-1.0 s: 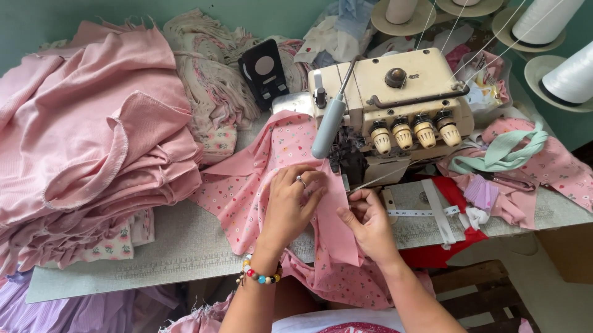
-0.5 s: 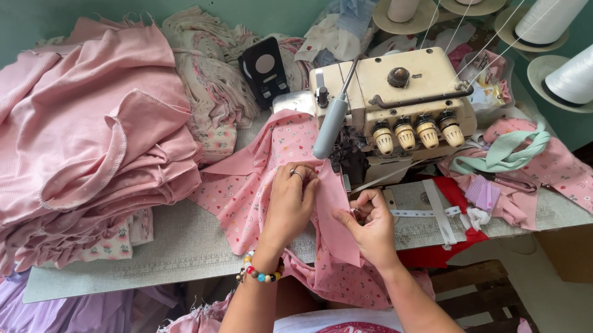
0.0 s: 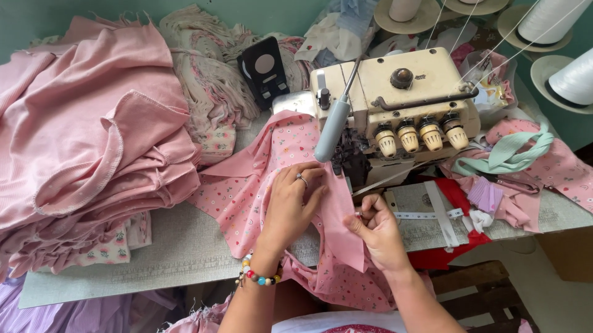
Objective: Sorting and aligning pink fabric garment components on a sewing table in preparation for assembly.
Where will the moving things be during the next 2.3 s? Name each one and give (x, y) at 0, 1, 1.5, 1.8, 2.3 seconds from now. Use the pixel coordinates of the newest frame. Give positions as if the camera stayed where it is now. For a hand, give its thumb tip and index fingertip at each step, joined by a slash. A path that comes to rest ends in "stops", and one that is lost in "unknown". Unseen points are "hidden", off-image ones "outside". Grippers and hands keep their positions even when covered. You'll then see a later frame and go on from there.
pink floral garment: (283, 199) (284, 188) (281, 192) (281, 189) (281, 187)
left hand: (328, 187)/(325, 175) (264, 215)/(251, 174) (333, 187)/(333, 181) (332, 177)/(334, 175) (330, 179)/(335, 170)
right hand: (348, 217)/(366, 209) (343, 213)/(359, 203) (343, 208)/(359, 199) (342, 204)/(356, 196) (340, 201)/(351, 172)

